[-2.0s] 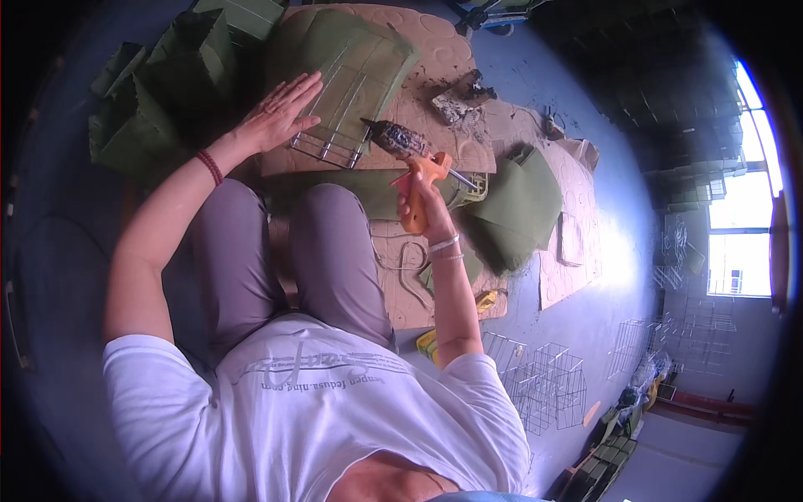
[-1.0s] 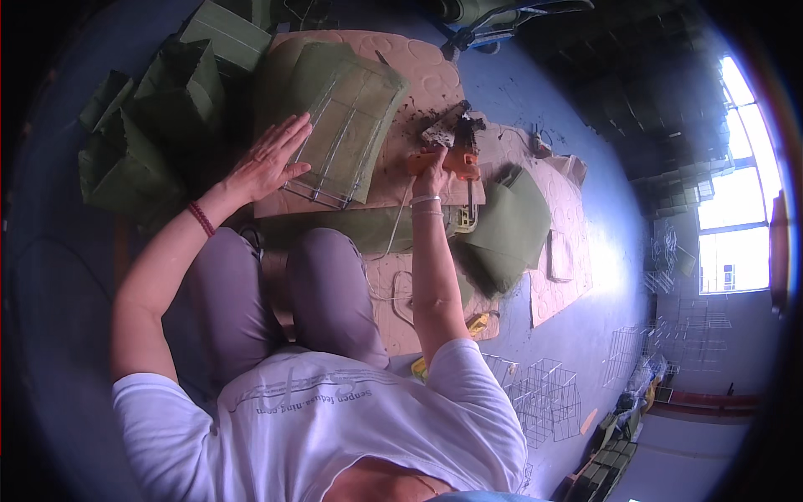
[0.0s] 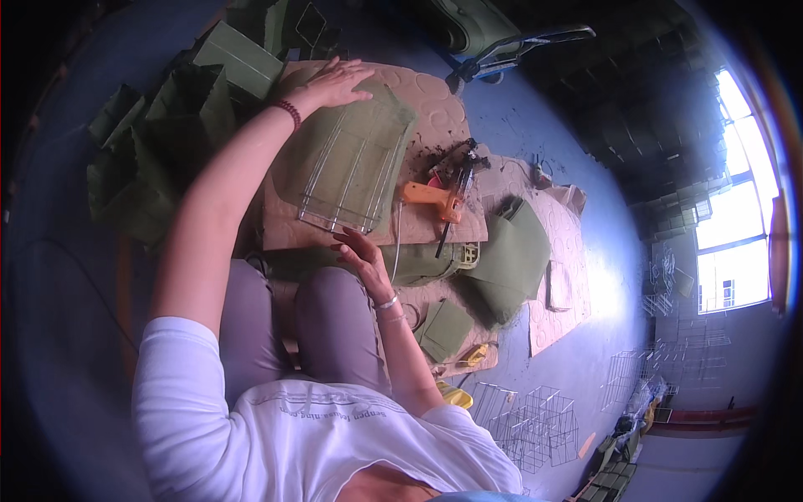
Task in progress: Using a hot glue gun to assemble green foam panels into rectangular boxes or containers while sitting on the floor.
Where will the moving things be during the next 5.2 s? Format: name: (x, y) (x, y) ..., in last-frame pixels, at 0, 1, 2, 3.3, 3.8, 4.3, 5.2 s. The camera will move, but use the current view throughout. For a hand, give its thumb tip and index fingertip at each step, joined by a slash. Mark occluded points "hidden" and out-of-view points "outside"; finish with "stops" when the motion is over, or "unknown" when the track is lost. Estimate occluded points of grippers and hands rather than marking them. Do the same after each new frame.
green mesh panel with wire frame: (348, 157) (345, 127) (335, 170) (340, 164) (341, 166) (342, 165) (331, 171)
left hand: (368, 92)/(367, 70) (308, 90)/(310, 83) (285, 143)/(281, 123) (274, 178)/(275, 176) (279, 172)/(277, 173) (274, 170)/(276, 167) (278, 145)/(280, 146)
right hand: (344, 247)/(343, 230) (399, 174)/(391, 183) (404, 199)/(404, 203) (389, 212)/(386, 213) (391, 212)/(392, 214) (391, 211)/(391, 215) (409, 187)/(410, 187)

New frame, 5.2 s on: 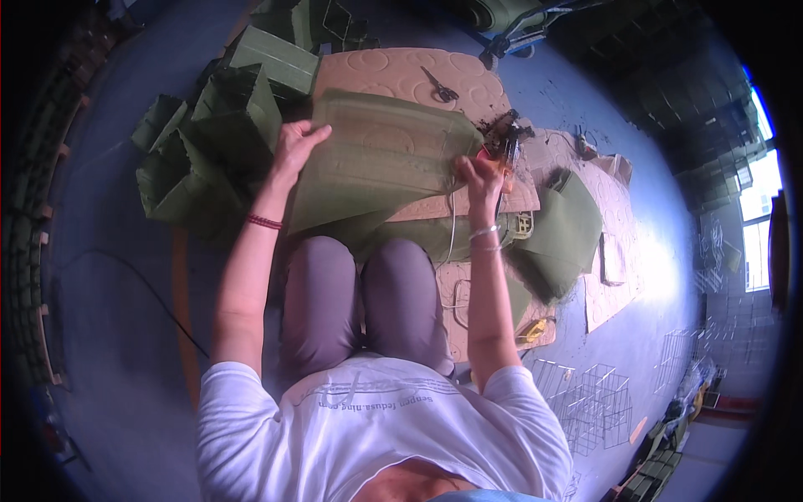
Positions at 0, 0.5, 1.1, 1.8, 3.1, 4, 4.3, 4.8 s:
left hand: (328, 130)/(330, 131) (322, 108)/(325, 109) (323, 108)/(323, 101) (313, 132)/(315, 132) (316, 145)/(316, 146) (319, 151)/(317, 148) (319, 152)/(317, 152) (324, 155)/(322, 150)
right hand: (460, 160)/(461, 161) (452, 152)/(456, 156) (441, 167)/(441, 172) (443, 170)/(441, 171) (443, 174)/(442, 173) (445, 172)/(444, 173) (444, 172)/(443, 172) (438, 171)/(441, 171)

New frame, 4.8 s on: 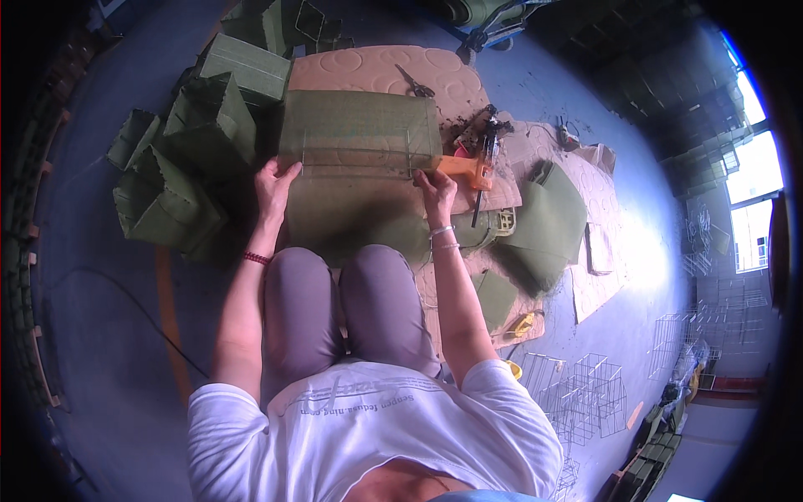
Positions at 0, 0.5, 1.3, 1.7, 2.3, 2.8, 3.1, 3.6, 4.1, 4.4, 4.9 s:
green mesh panel with wire frame: (359, 151) (360, 149) (361, 147) (359, 138) (361, 130) stops
left hand: (299, 163)/(296, 158) (302, 166)/(301, 164) (297, 162)/(291, 172) (295, 113)/(298, 115) (301, 132)/(298, 131) (298, 122)/(295, 122) (293, 130)/(289, 127) (294, 136)/(291, 127) stops
right hand: (416, 173)/(419, 172) (420, 172)/(426, 174) (416, 174)/(420, 173) (427, 133)/(431, 141) (428, 132)/(435, 142) (422, 140)/(428, 142) (422, 139)/(424, 144) (420, 141)/(423, 144) (421, 141)/(423, 143) (423, 142)/(427, 146) (444, 118)/(435, 128)

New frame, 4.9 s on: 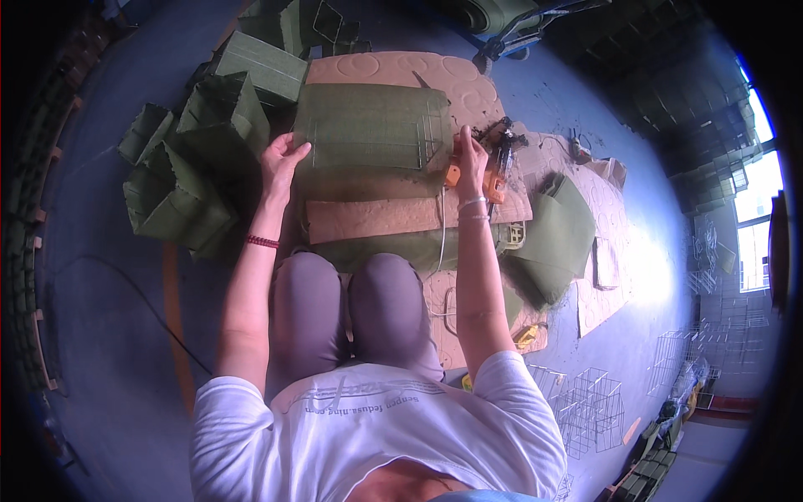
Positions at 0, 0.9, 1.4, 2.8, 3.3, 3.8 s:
left hand: (308, 144)/(305, 135) (309, 144)/(306, 135) (310, 144)/(309, 137) (314, 153)/(312, 145) (318, 177)/(315, 169) (318, 171)/(312, 165)
right hand: (459, 129)/(450, 138) (455, 125)/(447, 132) (451, 132)/(447, 137) (434, 161)/(437, 158) (423, 181)/(430, 180) (422, 179)/(432, 172)

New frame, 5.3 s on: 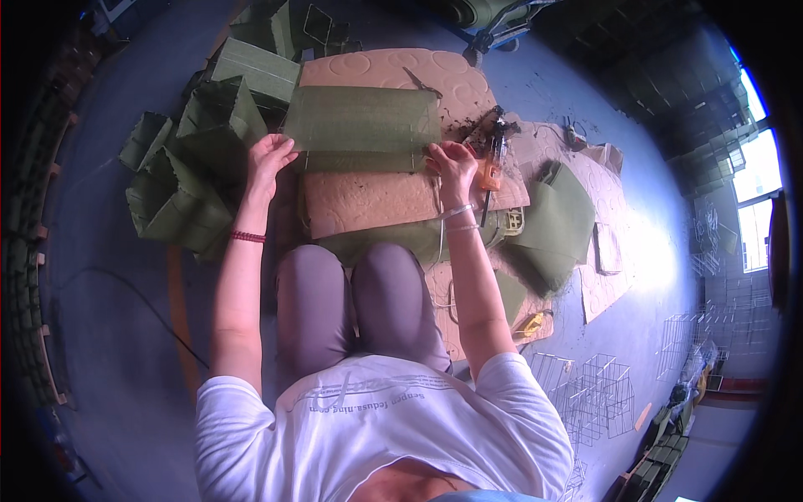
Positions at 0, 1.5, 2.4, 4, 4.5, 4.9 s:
left hand: (291, 140)/(289, 140) (294, 148)/(288, 144) (293, 150)/(289, 150) (296, 143)/(297, 136) (322, 146)/(311, 140) (317, 146)/(313, 143)
right hand: (432, 145)/(440, 145) (434, 150)/(439, 148) (436, 151)/(439, 146) (427, 148)/(428, 146) (423, 147)/(423, 149) (420, 149)/(420, 149)

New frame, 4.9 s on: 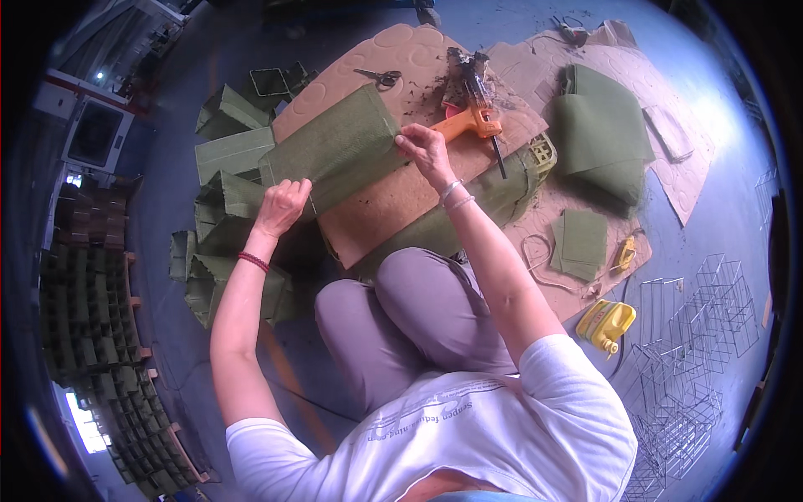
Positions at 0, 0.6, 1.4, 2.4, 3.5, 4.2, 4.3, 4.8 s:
left hand: (307, 190)/(301, 190) (306, 193)/(307, 185) (317, 214)/(307, 210) (338, 179)/(349, 181) (291, 202)/(319, 207) (303, 190)/(324, 198) (301, 192)/(323, 200) (295, 197)/(315, 203)
right hand: (398, 139)/(400, 139) (407, 119)/(404, 107) (351, 166)/(330, 147) (346, 186)/(317, 166) (348, 196)/(318, 169) stops

